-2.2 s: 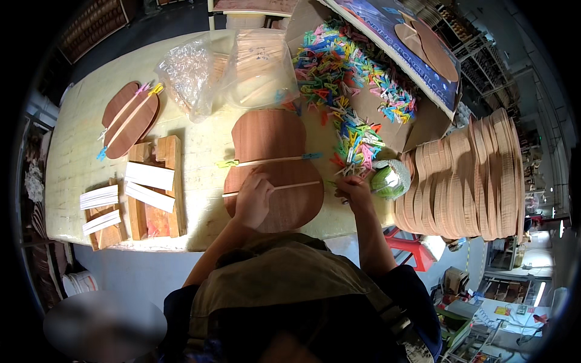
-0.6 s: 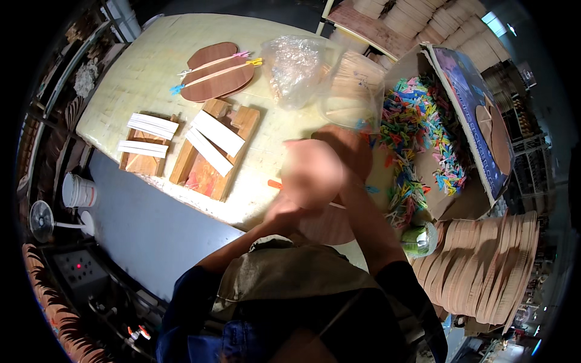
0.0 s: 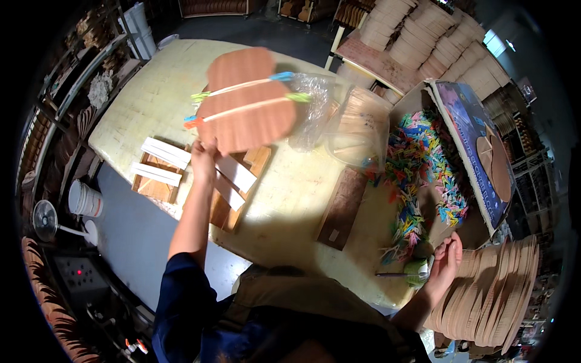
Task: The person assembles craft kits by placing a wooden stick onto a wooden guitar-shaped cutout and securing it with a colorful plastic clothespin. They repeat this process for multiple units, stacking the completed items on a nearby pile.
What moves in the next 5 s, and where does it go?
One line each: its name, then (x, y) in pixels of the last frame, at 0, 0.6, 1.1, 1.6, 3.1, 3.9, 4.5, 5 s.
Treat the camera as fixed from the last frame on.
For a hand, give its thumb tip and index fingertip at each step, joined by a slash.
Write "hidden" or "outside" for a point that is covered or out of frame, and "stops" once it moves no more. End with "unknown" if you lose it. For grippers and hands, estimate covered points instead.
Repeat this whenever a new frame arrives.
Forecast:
guitar-shaped wooden cutout: (247, 100) (226, 99) (233, 102) stops
guitar-shaped wooden cutout: hidden (531, 286) (513, 300) (534, 312) (332, 217) (338, 220) stops
thin wooden stick: (245, 107) (224, 103) (234, 105) stops
thin wooden stick: hidden hidden hidden hidden hidden (220, 184) (306, 190) (338, 211)
lime green clothespin: (298, 97) (257, 93) (274, 96) stops
left hand: (215, 141)/(213, 138) (219, 110)/(202, 114) (462, 295)/(486, 287) (492, 320)/(516, 305) (239, 211)/(233, 203) (207, 179)/(213, 182) (292, 193)/(292, 193) (346, 214)/(347, 214)
right hand: (455, 243)/(454, 233) (488, 294)/(490, 288) (514, 329)/(512, 332) unknown

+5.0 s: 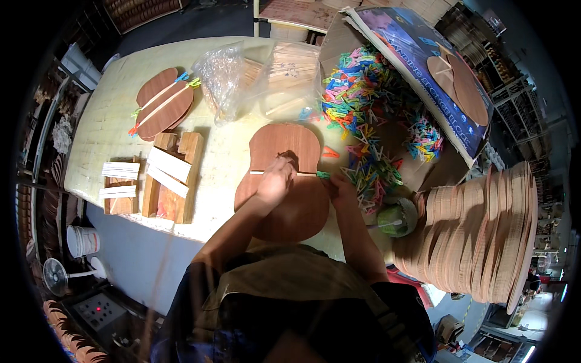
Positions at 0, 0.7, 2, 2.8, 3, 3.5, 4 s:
thin wooden stick: hidden hidden hidden (119, 203) (124, 161) (283, 203) (282, 204)
orange clothespin: (330, 153) (329, 136) (241, 173) stops
left hand: (291, 175)/(291, 174) (293, 174)/(292, 175) (276, 170)/(277, 160) (120, 199)/(120, 200) (131, 177)/(133, 178) (276, 205)/(277, 203) (277, 204)/(277, 203)
right hand: (332, 175)/(331, 173) (322, 141)/(325, 134) (347, 171)/(349, 164) (359, 172)/(361, 161) (374, 184)/(370, 180) (349, 203)/(348, 203) (346, 195)/(349, 192)

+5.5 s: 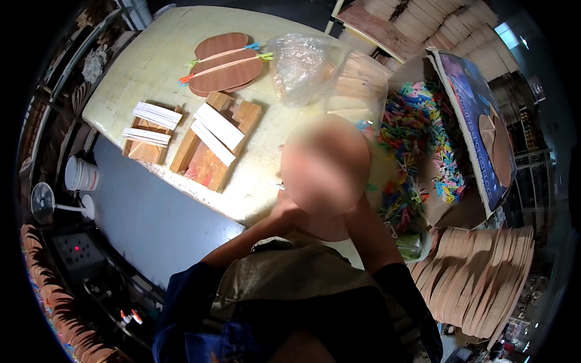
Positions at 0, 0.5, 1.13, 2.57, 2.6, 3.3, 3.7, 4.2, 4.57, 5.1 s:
guitar-shaped wooden cutout: (330, 177) (294, 121) (224, 64) stops
guitar-shaped wooden cutout: hidden hidden (518, 287) (338, 203) (333, 203) (325, 185) stops
thin wooden stick: hidden (285, 105) (218, 56) stops
thin wooden stick: hidden (284, 142) (224, 67) (219, 66) stops
thin wooden stick: hidden hidden hidden hidden hidden (209, 146) (203, 147) (330, 174) stops
green clothespin: (371, 188) (347, 108) (250, 44) (244, 42) stops
orange clothespin: hidden (243, 105) hidden (185, 67) stops
pink clothespin: hidden (363, 151) (262, 50) stops
white clothespin: hidden (230, 144) hidden (180, 84) stops
left hand: (309, 204)/(311, 195) (244, 167)/(243, 155) (214, 78)/(196, 84) (312, 194)/(315, 181) (306, 194)/(307, 180) (204, 144)/(205, 147) (198, 140)/(199, 141) (333, 177)/(333, 176) stops
right hand: (310, 175)/(303, 166) (435, 223)/(436, 208) (476, 331)/(480, 326) (381, 237)/(385, 233) (371, 235)/(374, 230) (373, 206)/(373, 202) (368, 201)/(371, 198) (375, 190)/(373, 189) (366, 189)/(363, 189) (377, 163)/(376, 162)

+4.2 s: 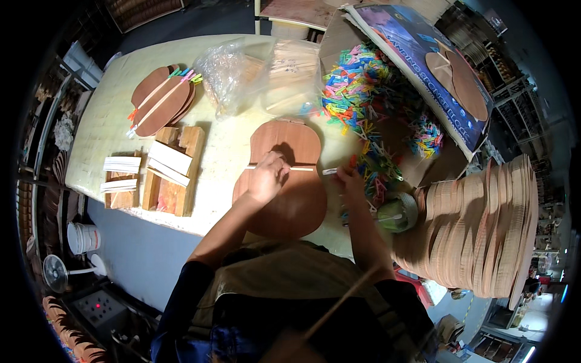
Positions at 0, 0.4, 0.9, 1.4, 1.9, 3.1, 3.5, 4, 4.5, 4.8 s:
white clothespin: (330, 172) (318, 171) (321, 171) (321, 171) (321, 171) (321, 171) (317, 167) (321, 172) stops
blue clothespin: hidden hidden (322, 150) (277, 134) (261, 139) (241, 167) stops
left hand: (284, 169)/(283, 169) (286, 172)/(287, 172) (287, 171)/(288, 171) (288, 172)/(289, 171) (289, 173)/(290, 172) (287, 176)/(300, 165) (283, 183)/(302, 168) (288, 183)/(303, 170) (192, 176)/(188, 168) (122, 200)/(124, 202)
right hand: (339, 169)/(338, 168) (328, 171)/(325, 172) (331, 141)/(331, 141) (296, 124)/(292, 118) (271, 143)/(263, 137) (341, 151)/(341, 150) (328, 167)/(320, 167) (346, 174)/(346, 172) (357, 186)/(358, 181) (346, 192)/(348, 188)

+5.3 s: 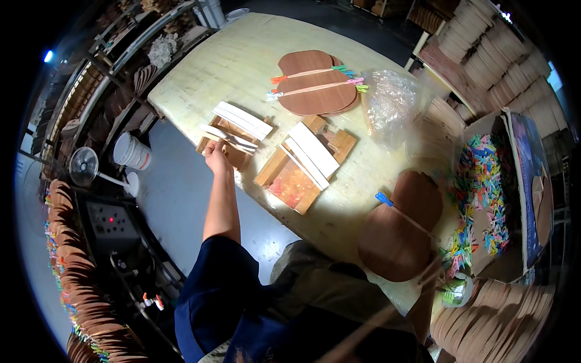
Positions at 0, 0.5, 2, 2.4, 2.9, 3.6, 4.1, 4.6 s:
guitar-shaped wooden cutout: (402, 227) (402, 227) (402, 227) (402, 227) (403, 225) (317, 79) stops
thin wooden stick: (411, 221) (411, 221) (411, 221) (411, 221) (409, 217) (317, 66) stops
thin wooden stick: (225, 143) (397, 237) (390, 236) (391, 237) (393, 237) (319, 83) stops
white clothespin: (436, 239) (436, 239) (436, 239) (436, 239) (440, 235) (348, 64) stops
blue clothespin: (384, 199) (384, 199) (384, 199) (385, 199) (386, 200) (279, 71) (288, 72) (288, 72)
white clothespin: hidden hidden hidden (431, 262) (413, 183) (366, 79) (362, 81) (362, 81)
green clothespin: hidden hidden (389, 207) (359, 207) (361, 216) (270, 91) (278, 88) (278, 88)
left hand: (222, 139)/(220, 140) (388, 233)/(391, 233) (391, 240)/(394, 237) (395, 235)/(401, 232) (371, 238)/(373, 233) (291, 104)/(290, 103) (400, 128)/(403, 110) (469, 315)/(483, 319)
right hand: (427, 258)/(428, 252) (433, 254)/(435, 252) (383, 195)/(382, 193) (347, 198)/(346, 198) (397, 198)/(396, 189) (477, 293)/(478, 284) unknown

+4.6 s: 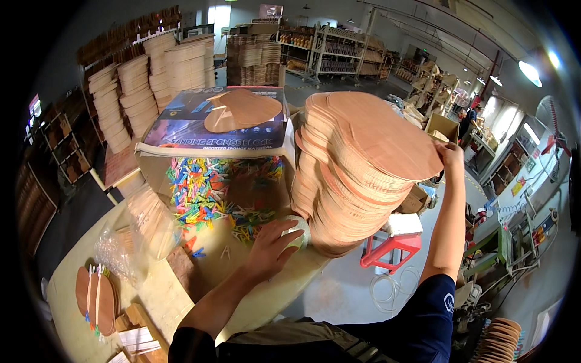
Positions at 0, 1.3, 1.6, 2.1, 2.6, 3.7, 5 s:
guitar-shaped wooden cutout: (383, 132) (230, 241) (210, 294) stops
thin wooden stick: hidden hidden hidden (149, 353) (151, 352) (198, 283) (198, 283)
light blue clothespin: hidden hidden hidden hidden (241, 256) (223, 262) (219, 266)
white clothespin: (226, 252) (226, 252) (226, 252) (226, 252) (226, 252) (226, 252) (177, 251)
left hand: (293, 248)/(300, 232) (205, 283)/(196, 272) (195, 317)/(192, 313) (154, 355)/(155, 356) (145, 353)/(146, 351) (200, 282)/(201, 282) (201, 279)/(201, 280)
right hand: (433, 141)/(434, 145) (289, 255)/(288, 248) (260, 288)/(258, 284) (255, 254)/(246, 250) (254, 253)/(252, 249) (236, 255)/(233, 256) (182, 253)/(180, 250)

